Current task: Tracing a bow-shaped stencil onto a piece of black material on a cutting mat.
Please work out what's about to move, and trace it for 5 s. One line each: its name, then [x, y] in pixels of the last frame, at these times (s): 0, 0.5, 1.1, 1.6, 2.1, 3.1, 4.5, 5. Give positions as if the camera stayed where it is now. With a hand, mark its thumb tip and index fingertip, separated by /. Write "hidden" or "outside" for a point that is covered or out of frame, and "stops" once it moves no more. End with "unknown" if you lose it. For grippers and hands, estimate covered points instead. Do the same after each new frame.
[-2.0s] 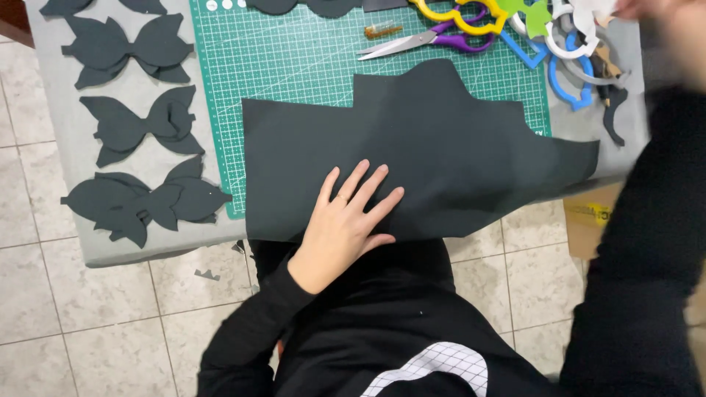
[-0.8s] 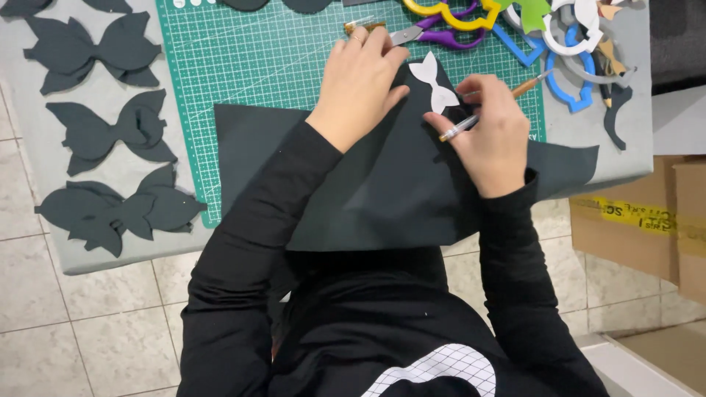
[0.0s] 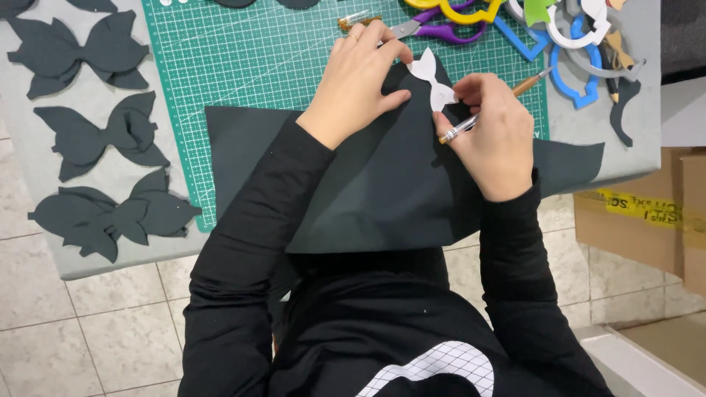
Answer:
left hand: [405, 95]/[405, 59] [405, 95]/[401, 67] [401, 86]/[396, 58] [398, 68]/[398, 56] [403, 74]/[408, 60] [404, 85]/[420, 70] [406, 87]/[418, 73] [417, 102]/[430, 79]

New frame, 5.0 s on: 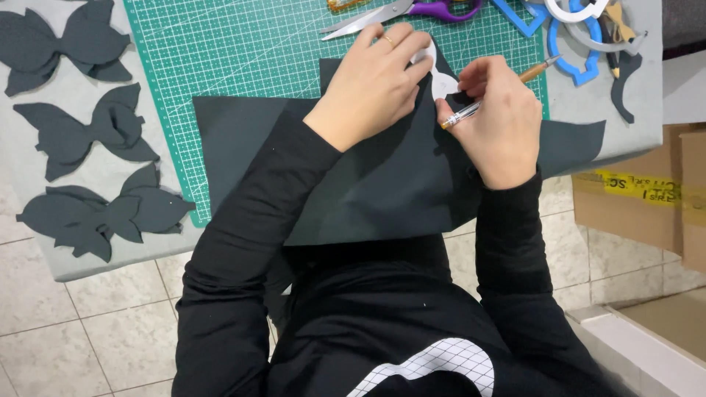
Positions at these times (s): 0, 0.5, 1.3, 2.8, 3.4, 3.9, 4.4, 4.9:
wooden-handled tracing stylus: [500, 93] [497, 91] [499, 88] [558, 57] [539, 60] [531, 59] [511, 48] [503, 44]
left hand: [413, 85]/[425, 60] [405, 68]/[417, 63] [418, 114]/[437, 73] [415, 118]/[447, 84] [425, 126]/[454, 86] [427, 126]/[454, 85] [427, 129]/[455, 85] [427, 129]/[449, 91]
right hand: [439, 103]/[469, 79] [436, 105]/[466, 79] [437, 102]/[462, 78] [492, 63]/[518, 64] [484, 72]/[508, 69] [480, 70]/[502, 67] [461, 64]/[483, 57] [452, 60]/[474, 51]

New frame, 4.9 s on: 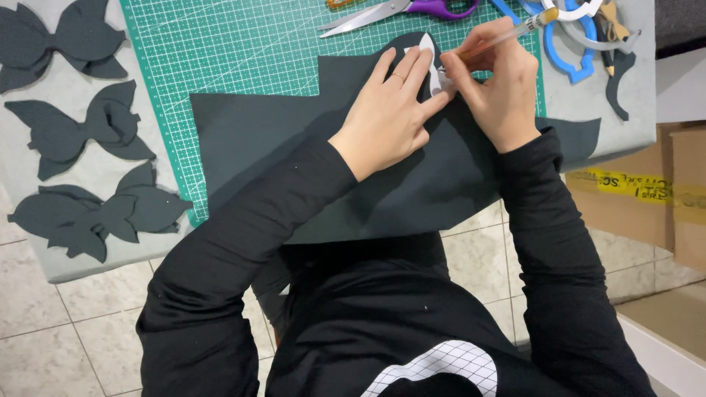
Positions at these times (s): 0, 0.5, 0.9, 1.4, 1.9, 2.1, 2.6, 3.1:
wooden-handled tracing stylus: [500, 41] [522, 52] [523, 36] [504, 37] [496, 33] [486, 24] [465, 7] [458, 5]
right hand: [449, 57]/[471, 48] [472, 67]/[494, 62] [470, 52]/[495, 45] [453, 54]/[475, 44] [447, 51]/[470, 43] [445, 43]/[468, 33] [441, 19]/[462, 16] [436, 14]/[453, 10]

